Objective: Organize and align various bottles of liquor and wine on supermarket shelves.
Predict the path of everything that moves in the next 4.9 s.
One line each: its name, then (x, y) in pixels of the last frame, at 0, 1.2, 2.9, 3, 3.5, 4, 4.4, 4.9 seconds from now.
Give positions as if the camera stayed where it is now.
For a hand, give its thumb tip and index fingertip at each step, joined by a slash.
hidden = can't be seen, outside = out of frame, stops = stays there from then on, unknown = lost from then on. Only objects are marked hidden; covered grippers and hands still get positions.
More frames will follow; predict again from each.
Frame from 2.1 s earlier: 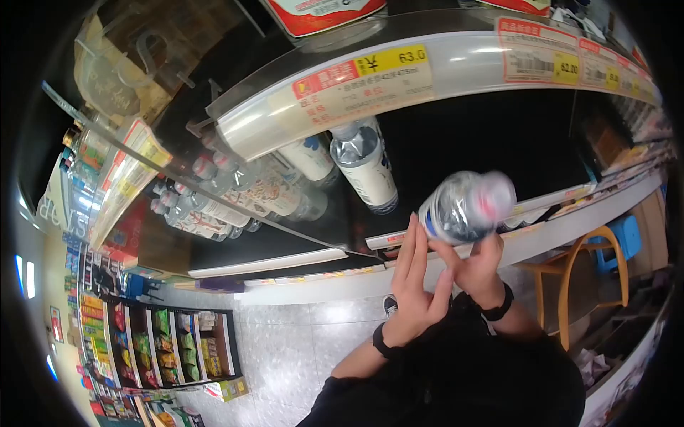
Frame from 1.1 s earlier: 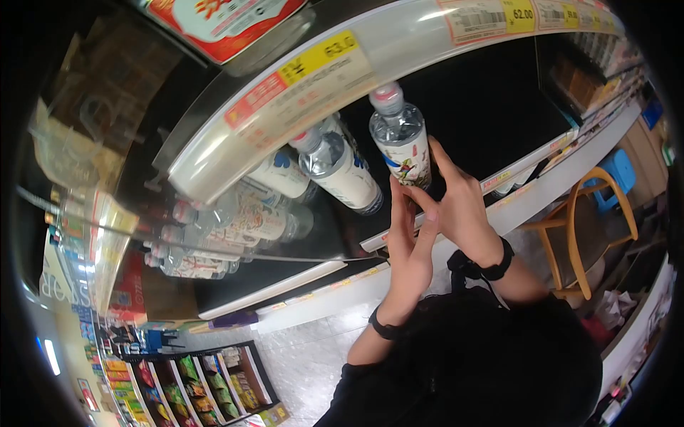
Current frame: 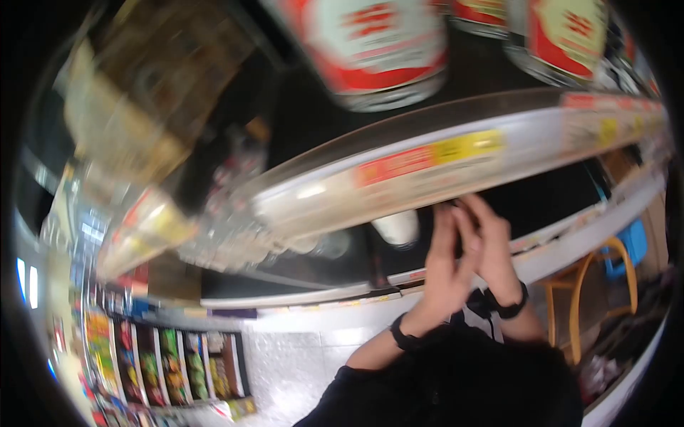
clear pink-capped bottle with blue bird label: (449, 203) hidden (437, 178) (437, 178) (437, 178) (437, 178) hidden hidden
clear pink-capped bottle with orange flower label: hidden (305, 204) (491, 300) (500, 280) (477, 197) (463, 202) (452, 183) (440, 181)
left hand: (490, 254)/(466, 211) (285, 299)/(295, 298) (450, 352)/(441, 287) (469, 337)/(452, 271) (462, 273)/(437, 230) (457, 261)/(440, 226) (470, 246)/(445, 208) (463, 235)/(440, 208)
right hand: (475, 216)/(478, 191) (294, 241)/(311, 204) (444, 305)/(469, 265) (454, 292)/(485, 254) (454, 233)/(487, 196) (458, 232)/(484, 194) (453, 210)/(470, 181) (440, 189)/(458, 163)

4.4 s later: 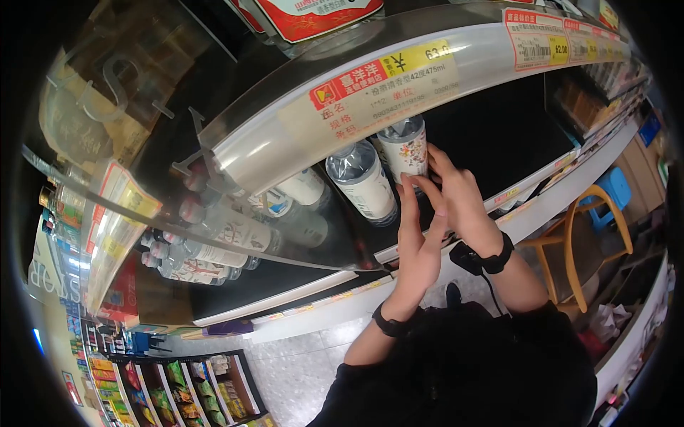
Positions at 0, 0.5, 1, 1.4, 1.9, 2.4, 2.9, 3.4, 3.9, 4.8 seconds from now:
clear pink-capped bottle with orange flower label: (406, 149) (396, 152) (385, 138) stops
clear pink-capped bottle with red tree label: (237, 230) (237, 230) (237, 230) (237, 230) (238, 232) (237, 236) (237, 274) (338, 359) (473, 213) (417, 163)
left hand: (440, 207)/(406, 177) (430, 198)/(401, 179) (406, 279)/(405, 265) (254, 294)/(262, 284) (234, 280)/(241, 258) (240, 272)/(238, 254) (243, 310)/(239, 282) (330, 367)/(302, 345) (468, 276)/(429, 221) (462, 239)/(418, 201)
right hand: (415, 177)/(425, 144) (396, 159)/(409, 131) (434, 193)/(437, 174) (280, 296)/(271, 263) (251, 258)/(257, 216) (247, 266)/(249, 224) (257, 294)/(241, 259) (349, 337)/(330, 308) (448, 229)/(465, 199) (421, 203)/(432, 155)

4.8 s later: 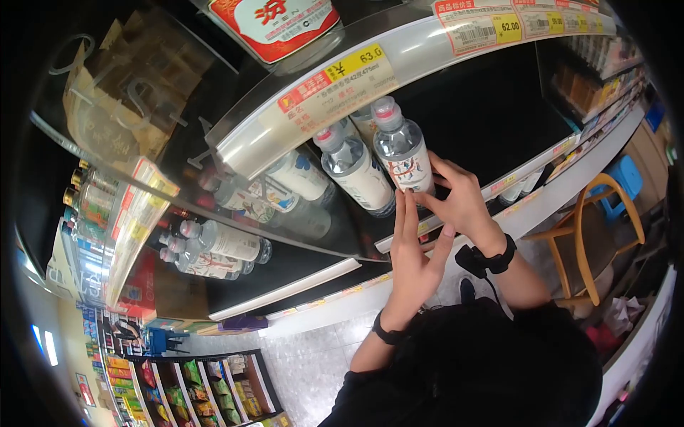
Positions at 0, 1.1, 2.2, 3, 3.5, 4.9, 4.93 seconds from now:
clear pink-capped bottle with red tree label: (404, 155) (376, 142) hidden hidden hidden hidden hidden
clear pink-capped bottle with white illustrated label: (229, 240) (229, 240) (224, 244) (243, 251) (294, 305) (397, 161) (398, 160)
left hand: (450, 225)/(408, 191) (443, 220)/(421, 191) (232, 271)/(226, 258) (245, 286)/(233, 262) (299, 378)/(269, 311) (434, 226)/(388, 185) (433, 226)/(388, 185)
right hand: (412, 193)/(420, 147) (388, 164)/(396, 127) (265, 287)/(258, 261) (252, 277)/(251, 240) (314, 330)/(305, 284) (399, 183)/(411, 145) (399, 183)/(411, 144)

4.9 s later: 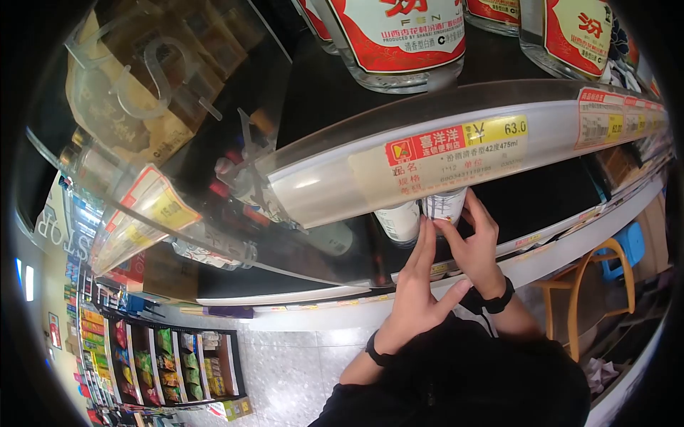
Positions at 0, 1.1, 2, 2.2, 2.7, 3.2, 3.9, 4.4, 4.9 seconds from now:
clear pink-capped bottle with red tree label: (209, 247) (209, 247) (209, 247) (205, 244) (221, 255) (234, 300) (488, 294) (504, 187) (480, 190)
left hand: (464, 278)/(427, 223) (327, 317)/(351, 298) (203, 279)/(217, 256) (207, 276)/(214, 257) (207, 295)/(230, 262) (233, 358)/(253, 314) (435, 349)/(444, 290) (489, 257)/(487, 218) (490, 240)/(481, 213)
right hand: (436, 220)/(459, 184) (367, 320)/(367, 314) (229, 280)/(229, 240) (225, 274)/(227, 236) (237, 278)/(243, 244) (257, 332)/(259, 287) (471, 316)/(504, 268) (486, 217)/(503, 175) (461, 186)/(473, 160)

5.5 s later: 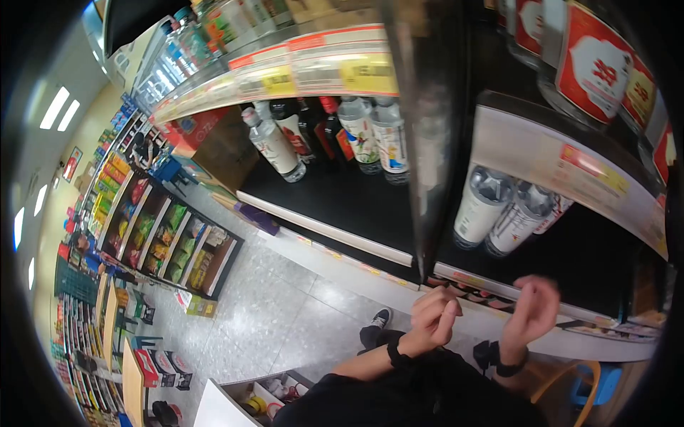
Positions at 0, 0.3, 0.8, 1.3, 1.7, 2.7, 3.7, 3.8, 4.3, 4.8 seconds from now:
clear pink-capped bottle with red tree label: (275, 147) (275, 147) (275, 147) (286, 152) (308, 159) (491, 352) (566, 245) (560, 245) hidden hidden
left hand: (450, 300)/(455, 310) (350, 248)/(354, 249) (264, 158)/(261, 148) (259, 165)/(289, 157) (264, 182)/(300, 167) (431, 361)/(465, 305) (533, 303)/(533, 259) unknown
right hand: (514, 297)/(521, 289) (375, 282)/(377, 272) (290, 208)/(300, 184) (284, 185)/(304, 157) (300, 190)/(323, 163) (460, 324)/(492, 305) (539, 256)/(570, 241) (540, 249)/(570, 235) (536, 220)/(564, 205) (546, 286)/(553, 278)

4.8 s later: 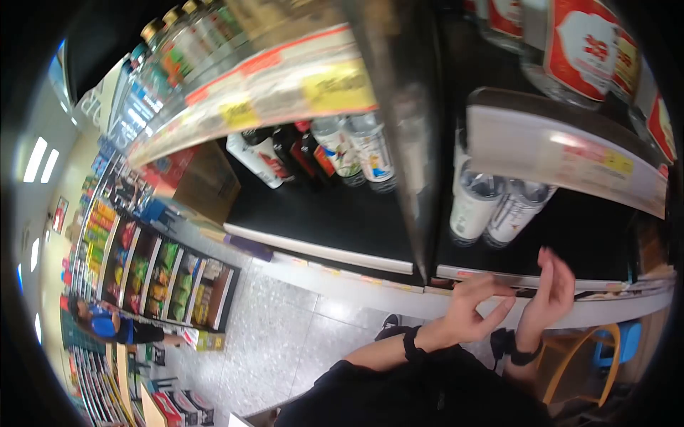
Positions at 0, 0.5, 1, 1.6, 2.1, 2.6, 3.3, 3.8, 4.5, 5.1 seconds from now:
clear pink-capped bottle with white text label: (394, 158) (394, 158) (396, 150) (390, 170) (387, 195) (348, 303) (552, 298) (548, 222) hidden hidden
left hand: (507, 298)/(510, 288) (336, 256)/(352, 263) (298, 246)/(323, 248) (320, 212)/(349, 206) (322, 200)/(367, 184) (285, 294)/(321, 252) (518, 354)/(535, 284) (549, 297)/(533, 244) (550, 254)/(530, 223) (499, 278)/(504, 275)
right hand: (546, 266)/(553, 257) (347, 250)/(356, 229) (366, 144)/(410, 115) (375, 145)/(407, 124) (352, 200)/(389, 159) (315, 289)/(365, 259) (532, 298)/(597, 285) (545, 236)/(587, 209) (536, 231)/(556, 207) (546, 247)/(553, 235)

